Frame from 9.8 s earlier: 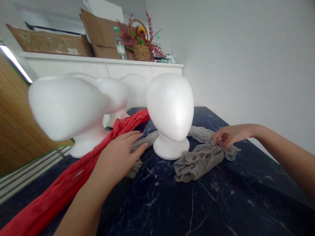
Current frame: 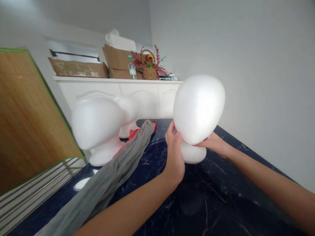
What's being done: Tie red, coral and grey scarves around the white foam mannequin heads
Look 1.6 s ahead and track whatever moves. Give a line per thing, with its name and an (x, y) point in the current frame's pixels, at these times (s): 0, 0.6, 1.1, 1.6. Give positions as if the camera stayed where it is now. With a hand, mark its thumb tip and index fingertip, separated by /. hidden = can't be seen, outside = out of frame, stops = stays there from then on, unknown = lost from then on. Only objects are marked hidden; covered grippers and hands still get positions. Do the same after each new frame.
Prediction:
white foam mannequin head: (197, 117) (194, 129) (195, 128) (196, 127)
left hand: (179, 132)/(174, 122) (179, 143)/(177, 136) (185, 150)/(181, 143) (193, 161)/(181, 145)
right hand: (191, 144)/(190, 127) (194, 153)/(190, 134) (193, 156)/(191, 141) (193, 156)/(192, 146)

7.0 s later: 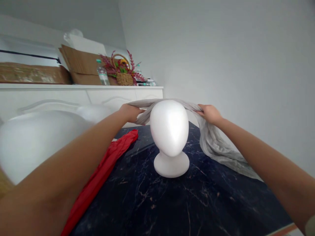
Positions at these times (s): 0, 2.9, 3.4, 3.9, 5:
grey scarf: (207, 128) (188, 198) (186, 208) (187, 195) (185, 207)
right hand: (195, 112)/(196, 113) (174, 175)/(172, 177) (168, 182)/(164, 185) (190, 171)/(187, 175) (174, 187)/(172, 185)

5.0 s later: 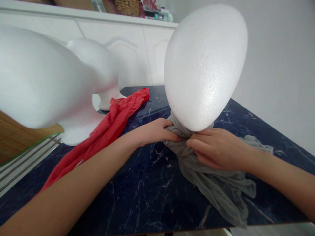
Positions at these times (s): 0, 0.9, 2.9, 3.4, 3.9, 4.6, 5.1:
white foam mannequin head: (203, 75) (203, 75) (203, 75) (203, 75) (203, 75) (280, 36) (253, 35)
grey scarf: (207, 174) (179, 144) (159, 165) (169, 174) (197, 182) (237, 164) (252, 119)
left hand: (180, 140)/(184, 137) (161, 144)/(166, 142) unknown
right hand: (194, 152)/(191, 150) (199, 148)/(205, 147) (208, 135)/(202, 137) (211, 133)/(203, 134) (218, 144)/(217, 139) (223, 98)/(234, 77) (231, 69)/(239, 56)

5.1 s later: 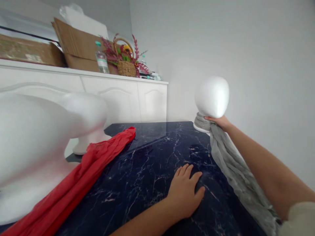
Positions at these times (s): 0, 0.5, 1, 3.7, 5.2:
white foam mannequin head: (212, 102) (196, 114) (197, 117) stops
grey scarf: (231, 164) (204, 145) hidden (199, 137) (199, 137)
white foam mannequin head: (30, 151) (30, 151) (30, 151) outside (165, 135)
right hand: (204, 118)/(208, 109) (191, 124)/(196, 116) unknown

